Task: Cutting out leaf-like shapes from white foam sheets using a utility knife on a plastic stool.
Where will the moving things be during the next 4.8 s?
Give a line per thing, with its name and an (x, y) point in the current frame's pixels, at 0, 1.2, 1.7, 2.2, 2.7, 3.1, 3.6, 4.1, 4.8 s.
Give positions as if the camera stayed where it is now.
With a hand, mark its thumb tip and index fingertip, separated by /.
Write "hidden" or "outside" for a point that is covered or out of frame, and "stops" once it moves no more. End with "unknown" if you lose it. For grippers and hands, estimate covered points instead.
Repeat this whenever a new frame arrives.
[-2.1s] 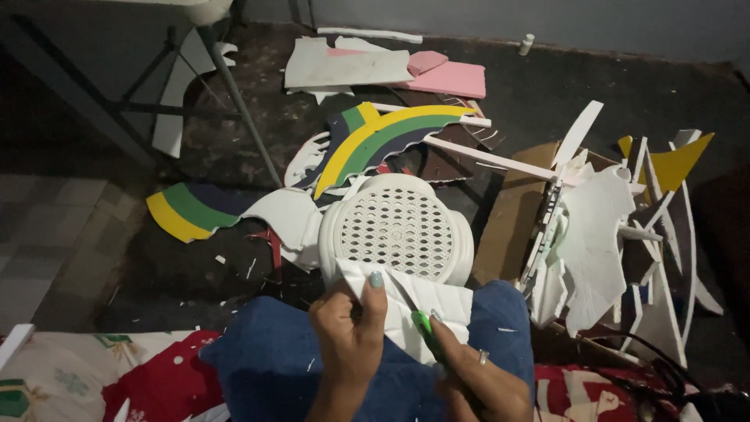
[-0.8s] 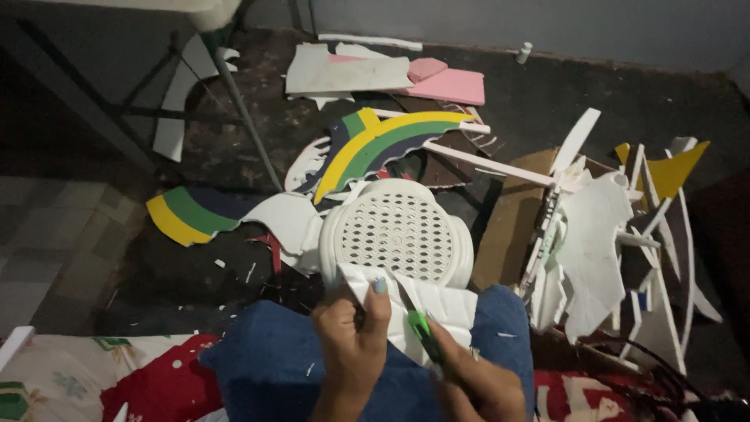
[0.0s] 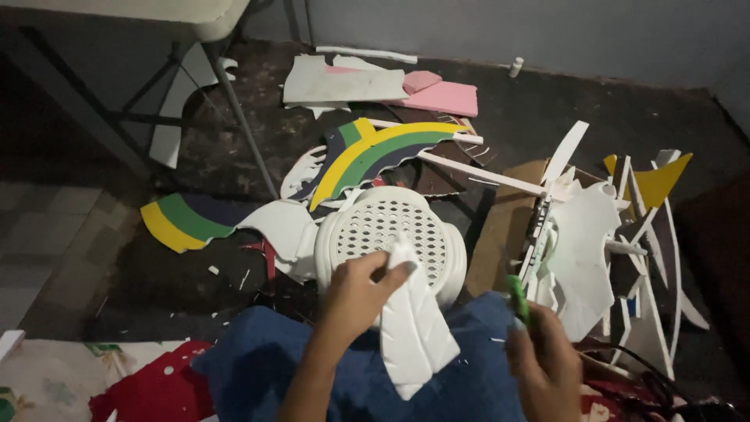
white carved foam leaf: (412, 325) (431, 290) (433, 286) (432, 286) (436, 290) (430, 285) (433, 283) (436, 279) (424, 280)
green-handled utility knife: (516, 293) (469, 284) (460, 283) (458, 288) (457, 287) (458, 310) (460, 289) (449, 288) (509, 287)
left hand: (407, 270)/(386, 288) (408, 298)/(403, 261) (418, 298)/(407, 265) (417, 300)/(408, 267) (421, 305)/(414, 270) (412, 298)/(403, 263) (415, 299)/(404, 262) (419, 302)/(410, 267) (407, 297)/(397, 264)
right hand: (515, 335)/(514, 307) (469, 343)/(480, 287) (466, 345)/(471, 285) (465, 345)/(470, 292) (466, 349)/(468, 292) (474, 374)/(469, 319) (469, 351)/(471, 293) (456, 359)/(456, 291) (504, 339)/(516, 293)

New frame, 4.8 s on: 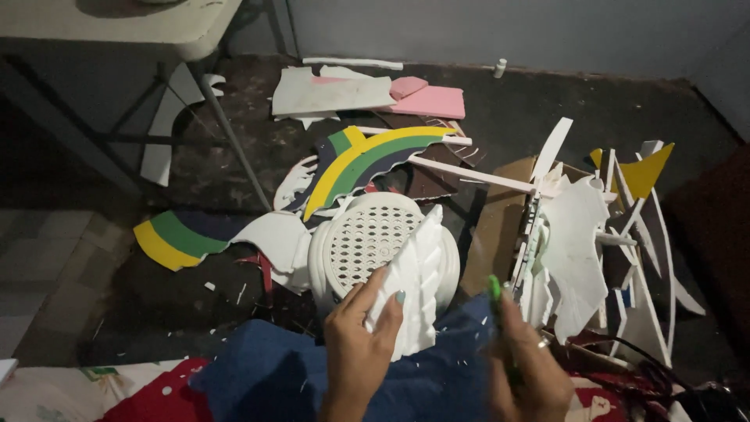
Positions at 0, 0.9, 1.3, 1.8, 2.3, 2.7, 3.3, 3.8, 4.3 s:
green-handled utility knife: (495, 288) (451, 308) (441, 312) (434, 306) (430, 314) (431, 323) (443, 316) (424, 311) (421, 308)
right hand: (493, 340)/(501, 294) (472, 385)/(463, 316) (460, 363)/(451, 322) (451, 365)/(447, 309) (462, 383)/(446, 324) (456, 382)/(446, 330) (470, 375)/(459, 323) (444, 372)/(434, 319) (441, 372)/(430, 316)

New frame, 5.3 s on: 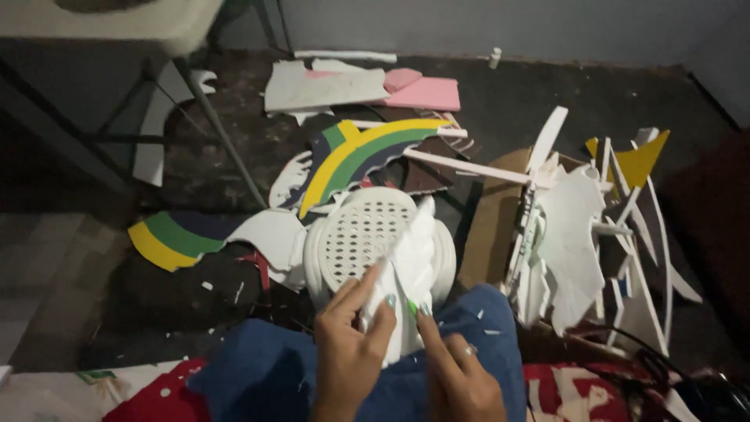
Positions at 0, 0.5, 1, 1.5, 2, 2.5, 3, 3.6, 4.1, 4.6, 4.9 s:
white carved foam leaf: (404, 284) (403, 284) (401, 284) (422, 295) (435, 288) (423, 279) (419, 277) (419, 266) (419, 265) (419, 261) (417, 268)
green-handled utility knife: (412, 308) (432, 318) (449, 307) (469, 280) (480, 276) (441, 291) (429, 309) (426, 303) (426, 307) (428, 319) (426, 317)
left hand: (386, 311)/(380, 269) (384, 308)/(379, 265) (382, 306)/(379, 261) (395, 313)/(392, 276) (400, 336)/(366, 253) (390, 307)/(389, 284) (386, 306)/(385, 282) (386, 303)/(384, 278) (384, 299)/(383, 273) stops
right hand: (436, 362)/(420, 321) (460, 368)/(444, 328) (462, 364)/(461, 314) (458, 320)/(458, 310) (458, 306)/(455, 300) (449, 342)/(454, 294) (455, 371)/(441, 315) (456, 368)/(435, 311) (447, 360)/(436, 316) (448, 370)/(440, 330) (453, 370)/(435, 326)

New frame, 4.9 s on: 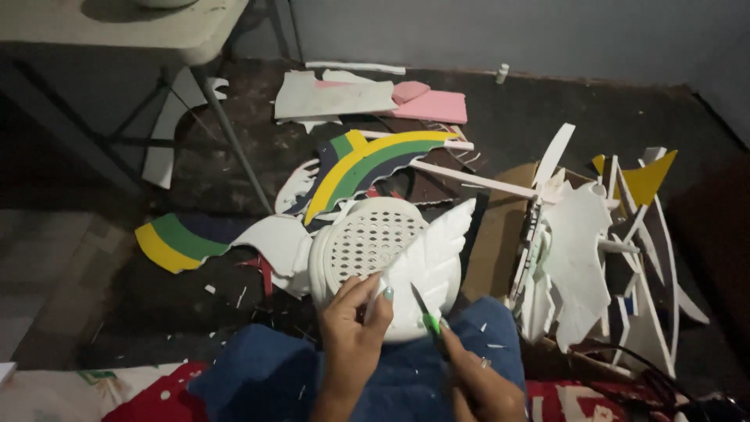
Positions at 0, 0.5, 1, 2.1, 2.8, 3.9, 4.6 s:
white carved foam leaf: (424, 273) (426, 272) (395, 278) (395, 276) (396, 279) (397, 280) (407, 277)
green-handled utility knife: (431, 322) (439, 332) (427, 294) (394, 301) (399, 308) (420, 291) (461, 320)
left hand: (386, 301)/(386, 278) (388, 299)/(386, 275) (378, 294)/(373, 285) (374, 292)/(373, 279) (374, 295)/(376, 282) (374, 293)/(377, 279) (414, 311)/(398, 277)
right hand: (458, 377)/(441, 332) (477, 398)/(454, 340) (433, 332)/(435, 300) (405, 349)/(394, 307) (413, 353)/(401, 314) (429, 323)/(428, 293) (459, 339)/(459, 331)

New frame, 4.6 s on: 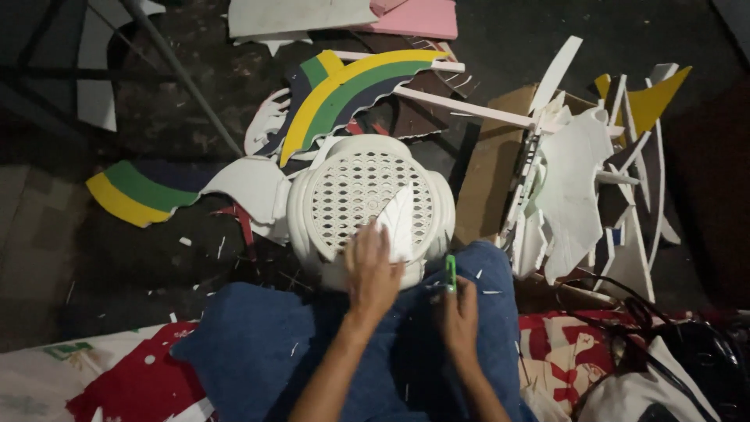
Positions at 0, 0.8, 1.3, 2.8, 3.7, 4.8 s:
white carved foam leaf: (394, 227) (381, 220) (354, 173) (403, 237) stops
green-handled utility knife: (451, 268) (463, 241) (495, 247) (392, 266) (386, 256) (386, 266)
left hand: (402, 263)/(383, 228) (375, 257)/(361, 242) (325, 194)/(324, 195) (362, 259)/(363, 242) (366, 245)/(368, 237) (365, 238)/(370, 242)
right hand: (449, 289)/(449, 279) (459, 260)/(463, 250) (488, 273)/(495, 261) (405, 307)/(400, 269) (393, 289)/(389, 258) (390, 298)/(388, 269)

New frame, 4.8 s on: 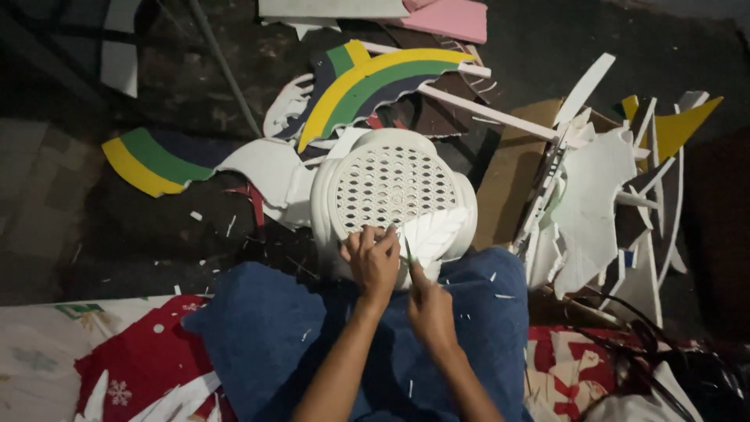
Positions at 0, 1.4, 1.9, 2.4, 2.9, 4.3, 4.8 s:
green-handled utility knife: (411, 261) (413, 259) (407, 256) (413, 266) (415, 261) (443, 246) (444, 247)
left hand: (394, 231)/(398, 236) (393, 245)/(385, 243) (393, 244)/(387, 244) (392, 244)/(387, 242) (394, 244)/(389, 243) (383, 216)/(389, 207) (399, 225)/(394, 231)
right hand: (413, 294)/(413, 265) (419, 307)/(411, 262) (415, 303)/(409, 260) (424, 310)/(416, 268) (421, 311)/(416, 266) (448, 280)/(448, 246) (448, 279)/(448, 248)

